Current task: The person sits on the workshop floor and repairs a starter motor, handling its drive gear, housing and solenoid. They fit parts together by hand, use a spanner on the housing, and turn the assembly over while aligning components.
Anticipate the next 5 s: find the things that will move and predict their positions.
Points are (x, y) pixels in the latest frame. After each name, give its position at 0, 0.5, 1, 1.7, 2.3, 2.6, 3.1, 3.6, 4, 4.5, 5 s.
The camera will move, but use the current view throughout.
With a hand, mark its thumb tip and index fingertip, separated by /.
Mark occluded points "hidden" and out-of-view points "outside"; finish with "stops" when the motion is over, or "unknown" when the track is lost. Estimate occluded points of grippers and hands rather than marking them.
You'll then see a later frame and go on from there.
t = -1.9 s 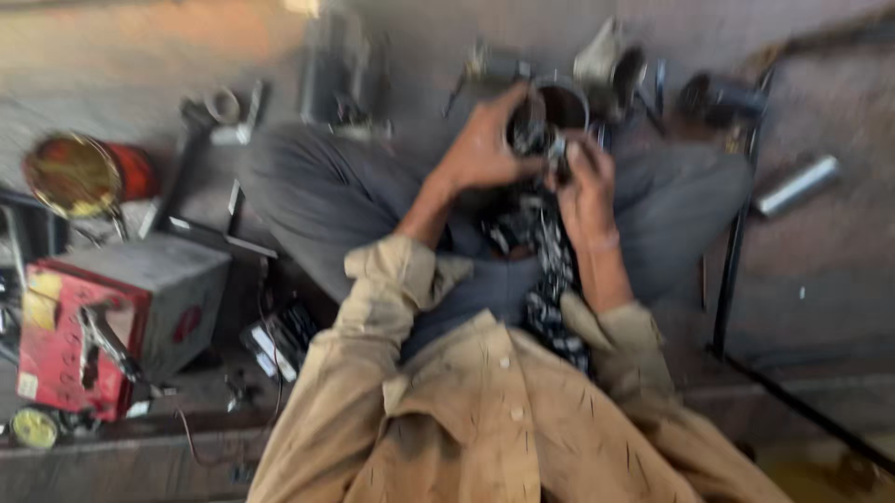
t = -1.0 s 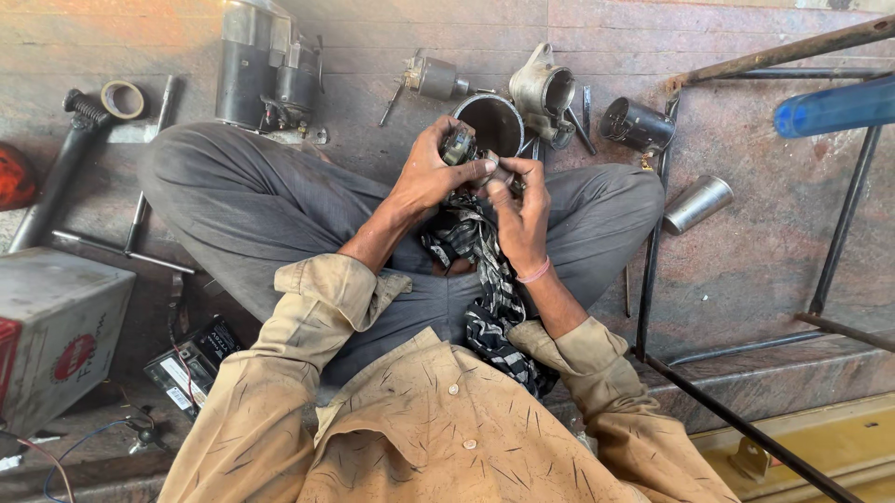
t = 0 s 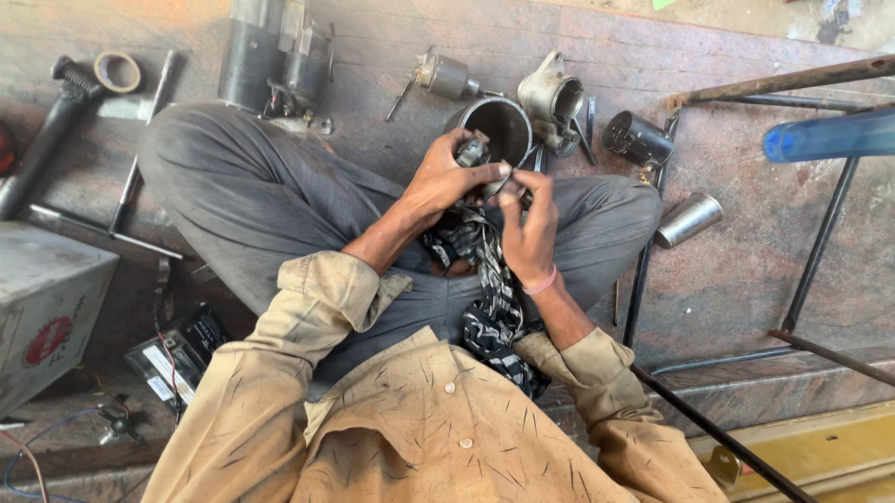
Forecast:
starter drive gear assembly: (481, 162) (481, 159) (481, 155) (483, 155) (478, 155) (476, 155) (464, 147) (455, 144) (470, 156) (458, 143) (464, 146)
left hand: (503, 170)/(487, 146) (505, 162)/(489, 142) (500, 162)/(485, 144) (501, 161)/(481, 138) (498, 160)/(477, 142) (493, 157)/(465, 133) (481, 151)/(460, 129) (474, 146)/(453, 129) (490, 164)/(463, 132) (468, 129)/(454, 118) (485, 146)/(470, 128)
right hand: (510, 188)/(516, 178) (510, 182)/(515, 171) (512, 176)/(512, 170) (508, 180)/(508, 171) (497, 189)/(505, 176) (507, 165)/(492, 169) (479, 180)/(488, 164) (473, 177)/(482, 156) (508, 159)/(481, 173) (452, 181)/(463, 174) (479, 177)/(494, 162)

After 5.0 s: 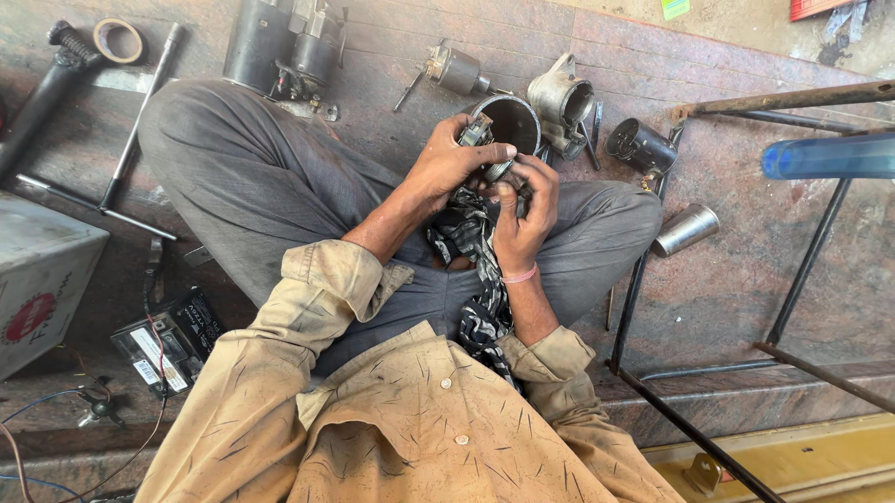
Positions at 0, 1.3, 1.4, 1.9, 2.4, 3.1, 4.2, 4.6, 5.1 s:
starter drive gear assembly: (488, 151) (474, 150) (478, 156) (480, 161) (485, 164) (484, 167) (500, 174) (486, 158) (499, 174)
left hand: (509, 152)/(493, 133) (499, 157)/(479, 133) (502, 166)/(478, 138) (503, 168)/(481, 138) (505, 167)/(484, 137) (506, 178)/(490, 148) (513, 197)/(506, 159) (509, 164)/(497, 154) (517, 185)/(509, 157)
right hand: (502, 182)/(517, 168) (504, 176)/(500, 166) (515, 165)/(496, 170) (517, 159)/(497, 171) (520, 165)/(499, 181) (515, 175)/(496, 186) (511, 191)/(487, 198) (513, 188)/(512, 182) (529, 182)/(505, 193)

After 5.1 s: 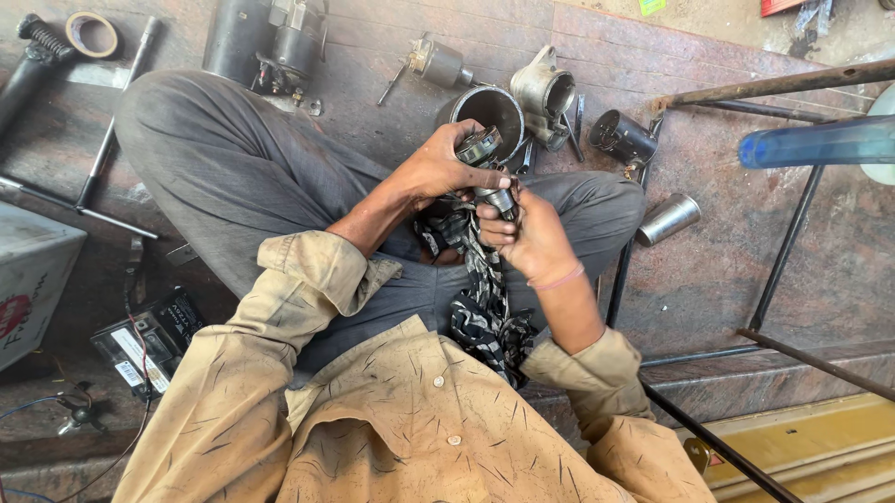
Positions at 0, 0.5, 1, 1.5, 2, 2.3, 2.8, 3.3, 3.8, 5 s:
starter drive gear assembly: (488, 168) (488, 163) (492, 172) (488, 170) (478, 160) (475, 154) (475, 157) (479, 147) (479, 151) (495, 180)
black and white patterned rag: (484, 282) (484, 282) (484, 282) (484, 282) (484, 282) (484, 282) (484, 282) (484, 282) (491, 287) (495, 256)
left hand: (505, 178)/(497, 151) (506, 174)/(495, 143) (509, 191)/(499, 147) (508, 192)/(498, 149) (501, 180)/(489, 140) (497, 169)/(483, 135) (498, 170)/(485, 133) (499, 183)/(490, 131) (504, 194)/(493, 130) (494, 214)/(500, 149)
right hand: (518, 175)/(494, 187) (517, 171)/(498, 180) (520, 179)/(505, 190) (529, 178)/(504, 188) (517, 174)/(495, 179) (510, 181)/(508, 175) (518, 162)/(501, 170) (566, 151)/(553, 151) (492, 230)/(491, 211) (518, 188)/(534, 187)

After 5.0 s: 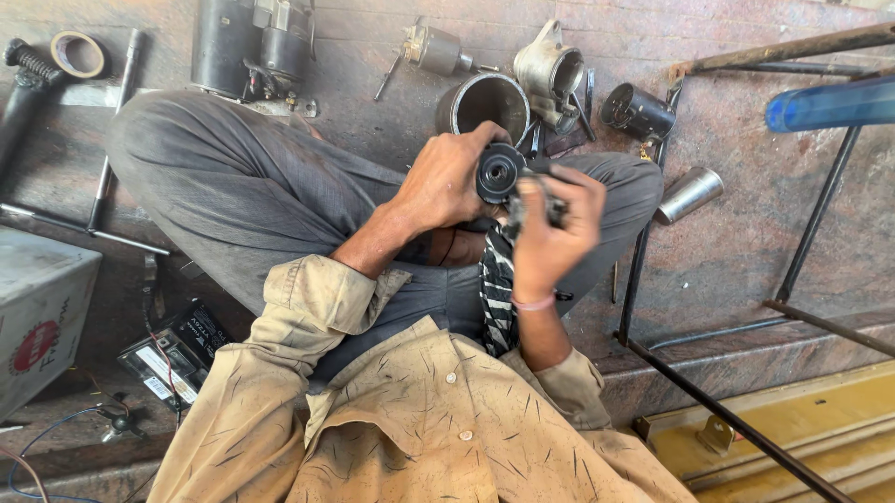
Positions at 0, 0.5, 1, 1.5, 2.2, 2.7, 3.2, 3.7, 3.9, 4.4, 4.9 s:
starter drive gear assembly: (499, 173) (493, 173) (492, 172) (491, 177) (495, 171) (492, 171) (495, 168) (497, 176) (498, 176) (498, 176) (446, 121)
black and white patterned rag: (501, 268) (493, 256) (504, 180) (496, 249) (488, 260) (492, 247) (484, 258) (486, 257) (484, 262) (486, 251) (495, 242)
left hand: (501, 209)/(502, 141) (484, 184)/(494, 139) (483, 188)/(489, 140) (488, 192)/(492, 146) (480, 197)/(488, 142) (485, 190)/(494, 147) (489, 193)/(490, 144) (494, 191)/(495, 147) (488, 188)/(495, 146) (493, 190)/(498, 146) (468, 158)/(443, 95)
right hand: (523, 182)/(540, 180) (479, 192)/(498, 157) (468, 200)/(473, 178) (491, 221)/(495, 201) (467, 196)/(481, 168) (480, 226)/(482, 201) (476, 196)/(482, 169) (486, 227)/(498, 195) (476, 230)/(488, 198) (504, 186)/(517, 153) (518, 217)/(525, 203)

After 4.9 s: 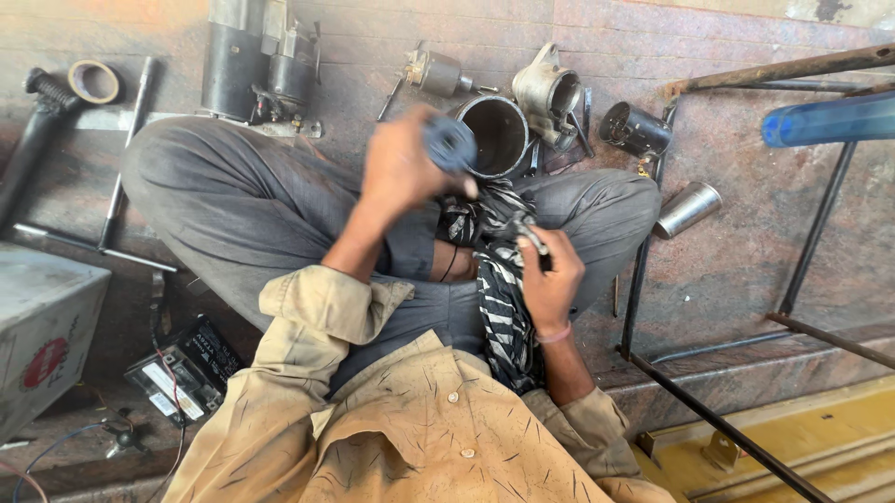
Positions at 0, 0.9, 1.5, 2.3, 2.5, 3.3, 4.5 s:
starter drive gear assembly: (450, 145) (350, 112) stops
black and white patterned rag: (501, 265) (547, 280) (514, 295) (689, 347) (632, 334) (667, 293) (667, 293)
cast aluminium starter nose housing: (547, 91) (547, 91) (547, 91) (547, 91) (547, 91) (543, 87) (532, 133)
left hand: (472, 181)/(448, 121) (367, 93)/(343, 60) (440, 248)/(494, 212) (621, 335)/(642, 288) (679, 414)/(715, 386) (573, 271)/(577, 257) (496, 170)/(498, 108)
right hand: (521, 237)/(528, 224) (586, 227)/(575, 218) (501, 175)/(504, 176) (812, 329)/(780, 328) (656, 283)/(663, 292) (521, 120)/(554, 106) (541, 156)/(532, 102)

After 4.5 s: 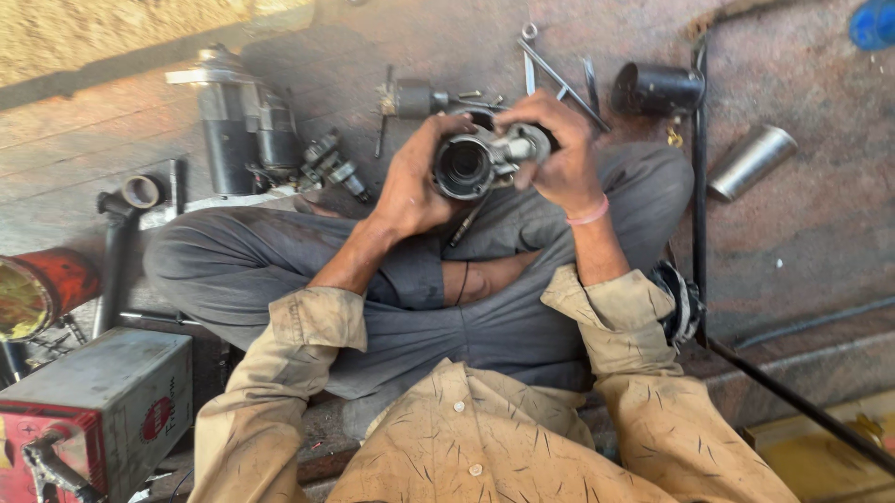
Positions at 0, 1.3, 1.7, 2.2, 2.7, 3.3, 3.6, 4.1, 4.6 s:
black and white patterned rag: (680, 305) (684, 211) (656, 190) (587, 188) (555, 201) (556, 208) (566, 215) (794, 244) (703, 238)
left hand: (484, 187)/(468, 126) (481, 194)/(477, 125) (484, 192)/(484, 124) (487, 186)/(487, 122) (496, 186)/(482, 117) (486, 179)/(487, 117) stops
right hand: (506, 177)/(497, 113) (679, 223)/(705, 199) (531, 190)/(556, 164) (449, 237)/(485, 182) (448, 179)/(446, 148) (419, 225)/(448, 173) (602, 175)/(605, 173) outside (598, 67)/(598, 57)

